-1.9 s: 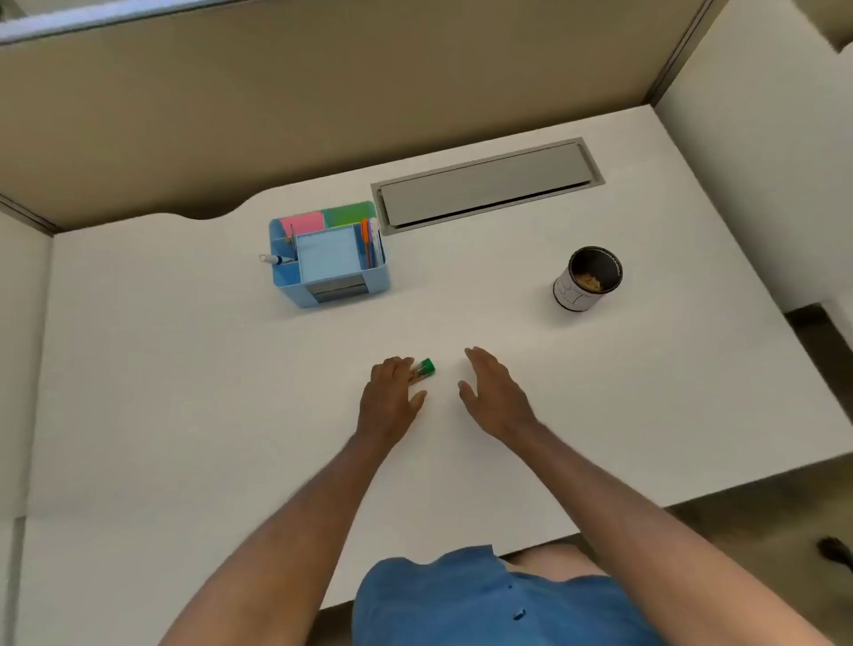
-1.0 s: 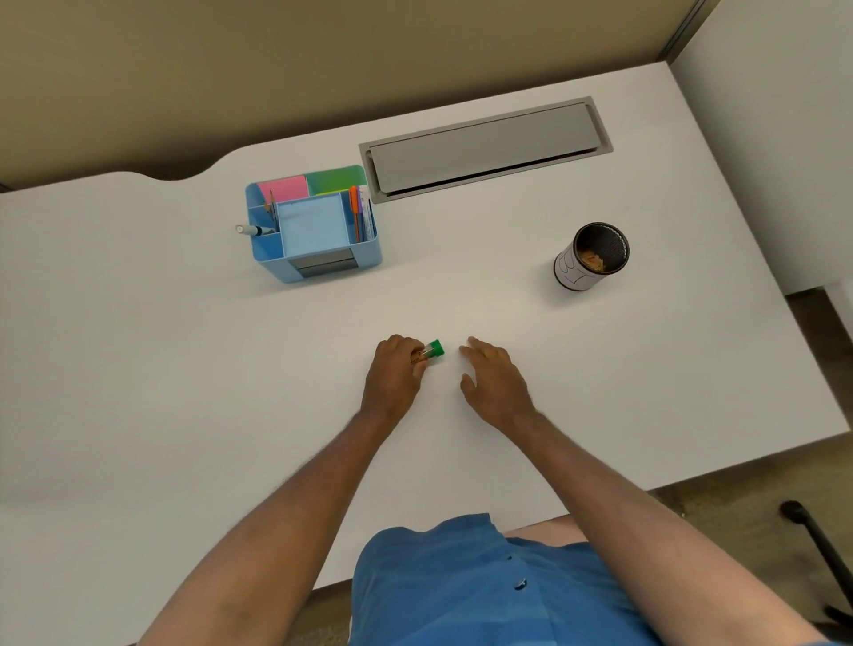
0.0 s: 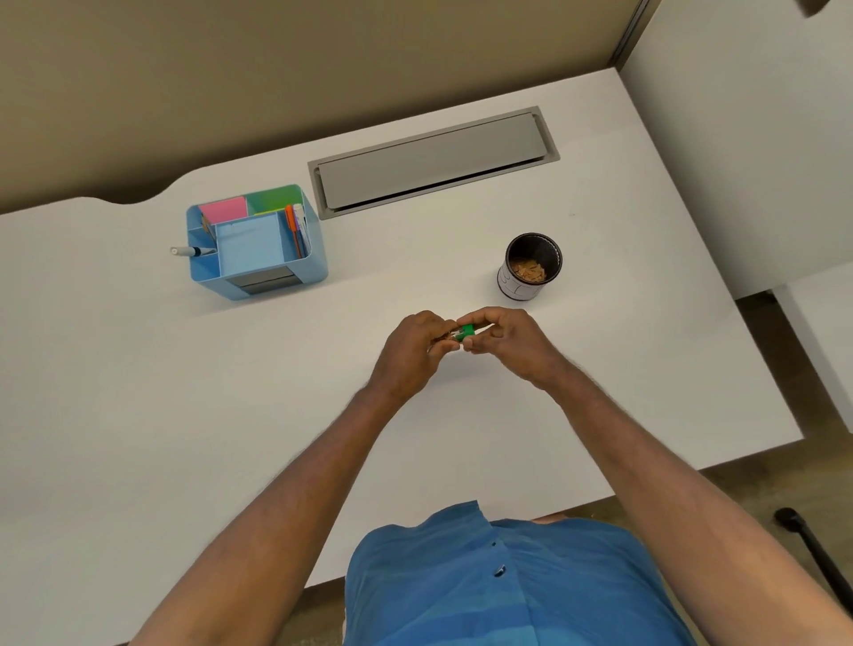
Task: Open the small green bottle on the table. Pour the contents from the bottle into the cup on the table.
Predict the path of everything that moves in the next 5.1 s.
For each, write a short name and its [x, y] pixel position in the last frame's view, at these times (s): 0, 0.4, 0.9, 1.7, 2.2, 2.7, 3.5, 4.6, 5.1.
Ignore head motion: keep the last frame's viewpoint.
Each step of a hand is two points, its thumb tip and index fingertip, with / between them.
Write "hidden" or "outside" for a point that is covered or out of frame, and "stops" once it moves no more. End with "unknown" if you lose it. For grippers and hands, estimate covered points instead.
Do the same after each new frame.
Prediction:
small clear bottle: [446, 337] [439, 340] [426, 348] [405, 341] [418, 333] [503, 303] [563, 268] stops
green bottle cap: [467, 332] [457, 334] [446, 339] [447, 359] [448, 366] stops
left hand: [455, 341]/[457, 334] [446, 345]/[447, 339] [433, 352]/[435, 343] [411, 350]/[408, 334] [428, 337]/[426, 321] [503, 311]/[504, 292] [539, 290]/[512, 236] stops
right hand: [467, 344]/[460, 326] [459, 346]/[450, 330] [446, 352]/[438, 336] [450, 370]/[446, 355] [452, 346]/[454, 320] [494, 313]/[500, 302] [567, 277]/[565, 263] stops

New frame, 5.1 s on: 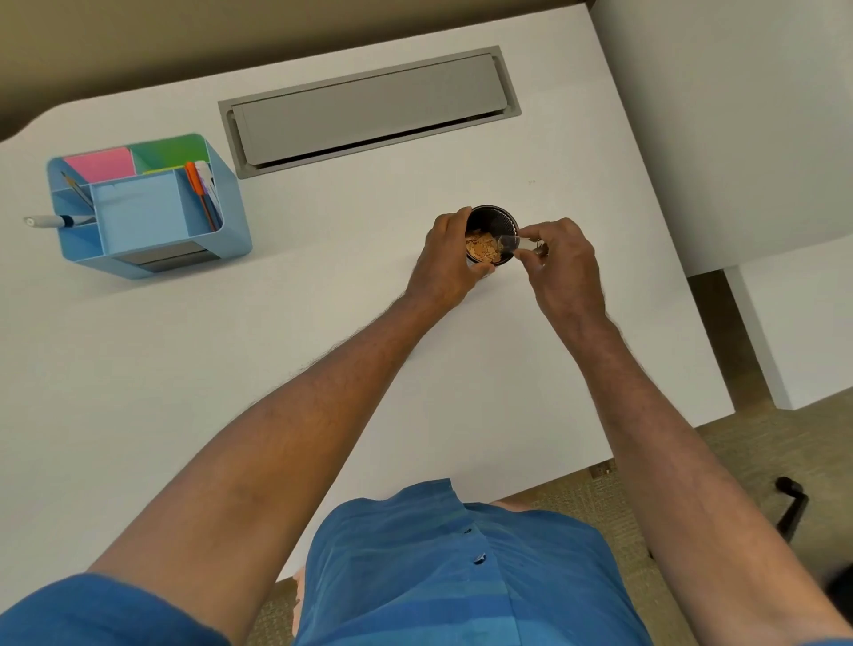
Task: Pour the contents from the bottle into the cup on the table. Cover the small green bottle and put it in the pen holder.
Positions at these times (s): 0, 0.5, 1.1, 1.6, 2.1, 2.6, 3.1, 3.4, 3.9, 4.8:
small clear bottle: [521, 245] [525, 254] [510, 272] [443, 311] [383, 337] [346, 339] [343, 343] [347, 344] [345, 342] [166, 344]
green bottle cap: [395, 353] [395, 353] [391, 338] [374, 314] [337, 336] [304, 340] [304, 344] [311, 346] [305, 345] [163, 331]
left hand: [493, 268]/[470, 213] [440, 306]/[424, 276] [394, 348]/[396, 335] [366, 310]/[370, 312] [327, 327]/[337, 324] [296, 349]/[303, 325] [314, 362]/[307, 333] [318, 365]/[313, 339] [311, 363]/[304, 334] [172, 337]/[155, 322]
right hand: [521, 253]/[521, 235] [523, 270]/[531, 250] [502, 288]/[515, 268] [440, 326]/[438, 297] [384, 350]/[373, 321] [355, 354]/[335, 326] [352, 356]/[330, 333] [352, 358]/[330, 335] [341, 360]/[325, 332] [167, 354]/[157, 326]

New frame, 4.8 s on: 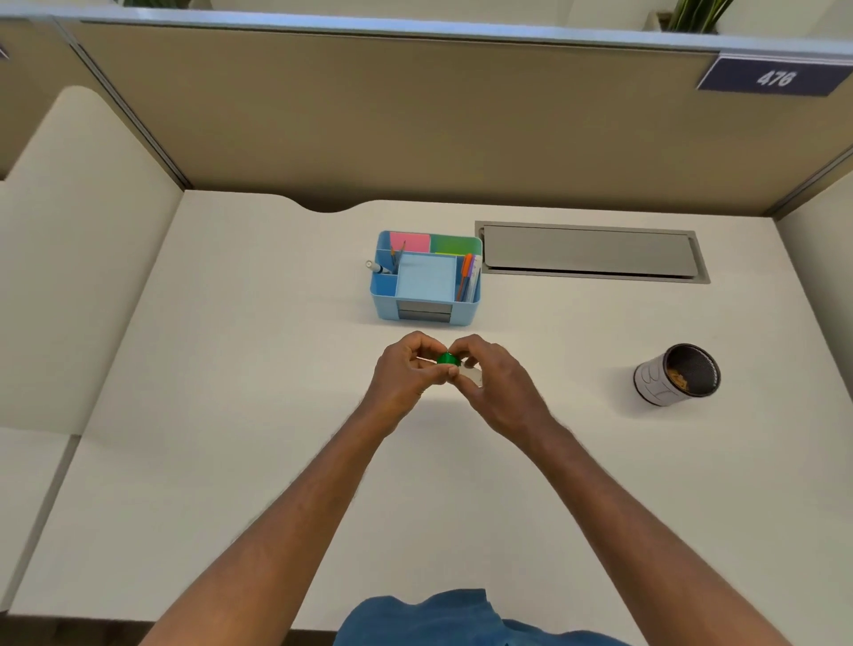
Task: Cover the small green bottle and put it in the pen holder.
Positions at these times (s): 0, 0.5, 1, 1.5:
small clear bottle: [449, 369] [395, 266] [380, 287] hidden
green bottle cap: [448, 360] [405, 254] [381, 281] [380, 293]
left hand: [456, 366]/[447, 351] [361, 286]/[360, 285] [365, 287]/[366, 282] [366, 288]/[366, 281]
right hand: [447, 377]/[451, 354] [396, 268]/[401, 247] [381, 284]/[378, 278] [390, 291]/[383, 288]

